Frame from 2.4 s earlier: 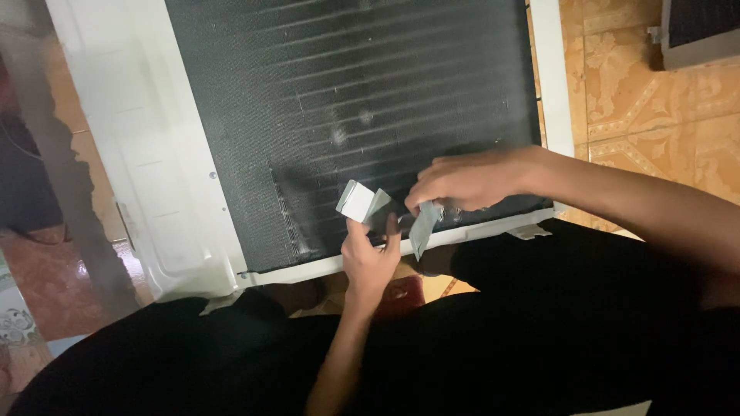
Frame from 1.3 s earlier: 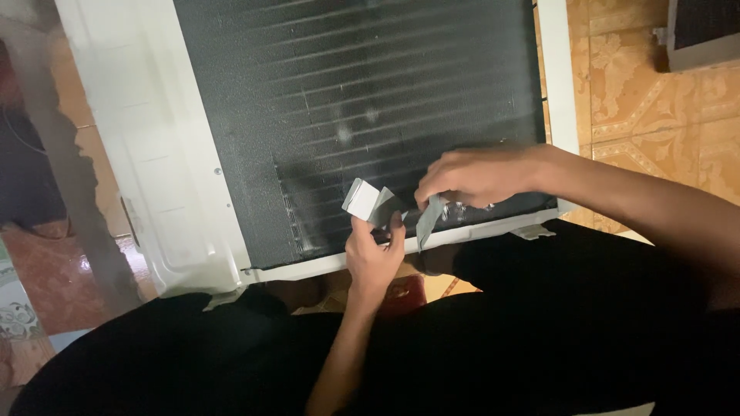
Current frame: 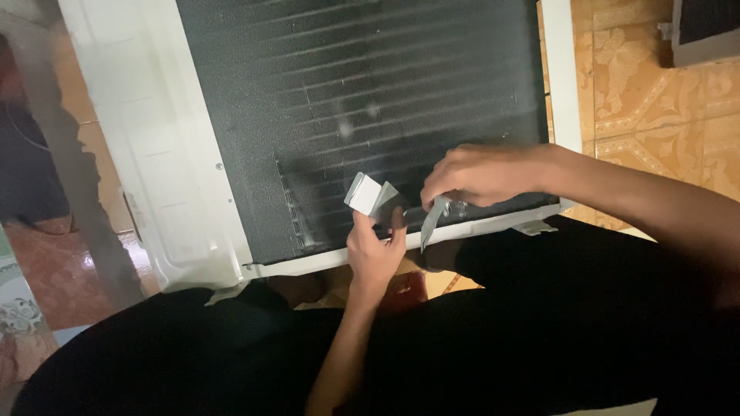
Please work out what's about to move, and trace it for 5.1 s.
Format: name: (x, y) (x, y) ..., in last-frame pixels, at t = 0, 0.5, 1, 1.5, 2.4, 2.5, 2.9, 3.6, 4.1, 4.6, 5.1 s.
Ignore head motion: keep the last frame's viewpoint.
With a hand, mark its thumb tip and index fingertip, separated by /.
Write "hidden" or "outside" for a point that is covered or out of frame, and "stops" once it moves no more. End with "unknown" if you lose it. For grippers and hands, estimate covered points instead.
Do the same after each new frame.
flat grey metal strip: (434, 221) (440, 226) (440, 222) (440, 226) (442, 232) (443, 232) (440, 230) (466, 206) (454, 206) (436, 213) (441, 232)
right hand: (451, 191)/(439, 215) (454, 194)/(450, 218) (451, 196)/(449, 214) (457, 194)/(455, 213) (457, 201)/(454, 221) (457, 203)/(452, 224) (453, 200)/(446, 219) (465, 199)/(457, 210) (454, 193)/(453, 203) (454, 197)/(440, 204) (461, 200)/(442, 218)

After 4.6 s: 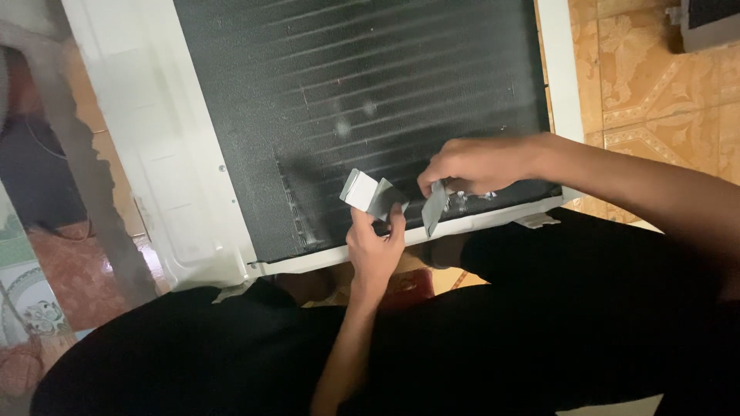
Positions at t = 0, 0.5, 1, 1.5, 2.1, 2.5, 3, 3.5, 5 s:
bunch of folded silver metal strips: (372, 195) (371, 193) (372, 193) (370, 196) (387, 227) (370, 224) stops
flat grey metal strip: (435, 208) (441, 228) (460, 216) (462, 189) (656, 230) (498, 240) (443, 243) (436, 232) (433, 232)
left hand: (392, 206)/(378, 206) (396, 202)/(381, 214) (392, 205)/(378, 208) (393, 204)/(380, 213) (416, 212)/(407, 205) (397, 201)/(396, 211) (397, 201)/(394, 206) stops
right hand: (453, 191)/(439, 199) (461, 194)/(441, 213) (477, 202)/(441, 208) (458, 192)/(450, 194) (565, 245)/(596, 227) (472, 224)/(479, 225) (467, 227)/(456, 235) (462, 226)/(452, 229) (465, 225)/(451, 230)

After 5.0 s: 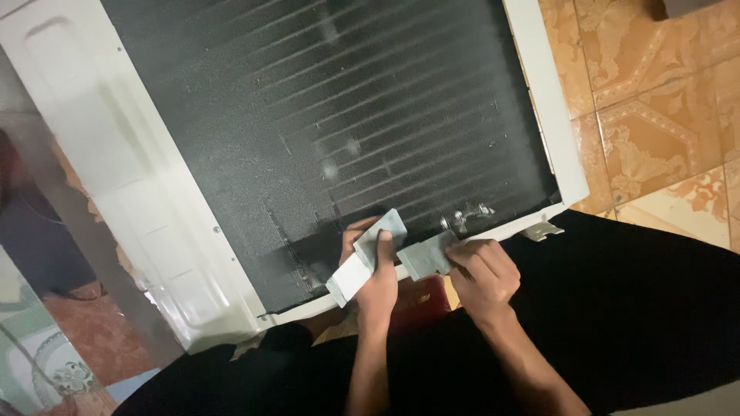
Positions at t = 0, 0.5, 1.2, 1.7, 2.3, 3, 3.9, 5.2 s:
flat grey metal strip: (429, 255) (439, 241) (426, 237) (515, 218) (513, 216) (414, 203) (425, 226) (418, 226)
left hand: (387, 234)/(383, 237) (386, 232)/(380, 238) (386, 229)/(381, 236) (385, 229)/(377, 234) (388, 229)/(369, 222) stops
right hand: (460, 244)/(447, 251) (455, 233)/(462, 243) (447, 230)/(448, 246) (479, 218)/(498, 220) (499, 239)/(510, 209) (432, 193)/(405, 185) (439, 200)/(425, 207) (434, 200)/(425, 203)

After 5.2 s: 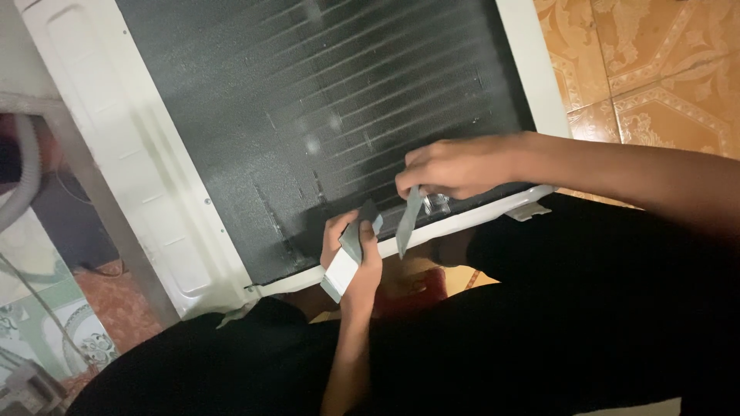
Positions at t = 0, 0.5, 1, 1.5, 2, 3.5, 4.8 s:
flat grey metal strip: (409, 220) (410, 227) (412, 227) (417, 230) (415, 236) (404, 232) (425, 184)
right hand: (428, 194)/(417, 196) (431, 193)/(420, 201) (431, 192)/(422, 199) (432, 195)/(427, 203) (426, 192)/(426, 203) (429, 194)/(416, 208) (432, 203)/(439, 194)

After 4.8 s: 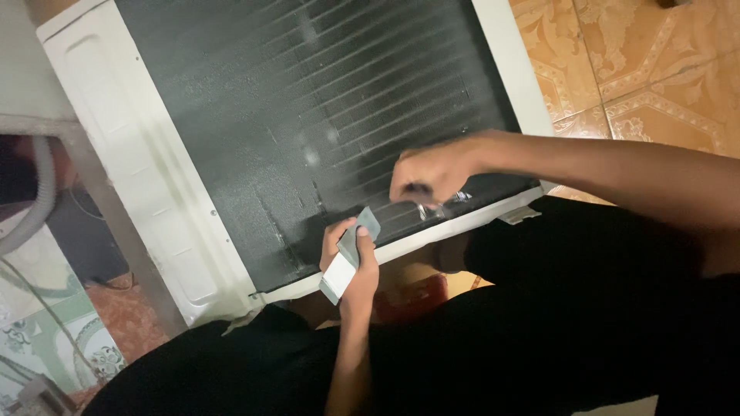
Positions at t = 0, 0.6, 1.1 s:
flat grey metal strip: (419, 192) (450, 184) (444, 197)

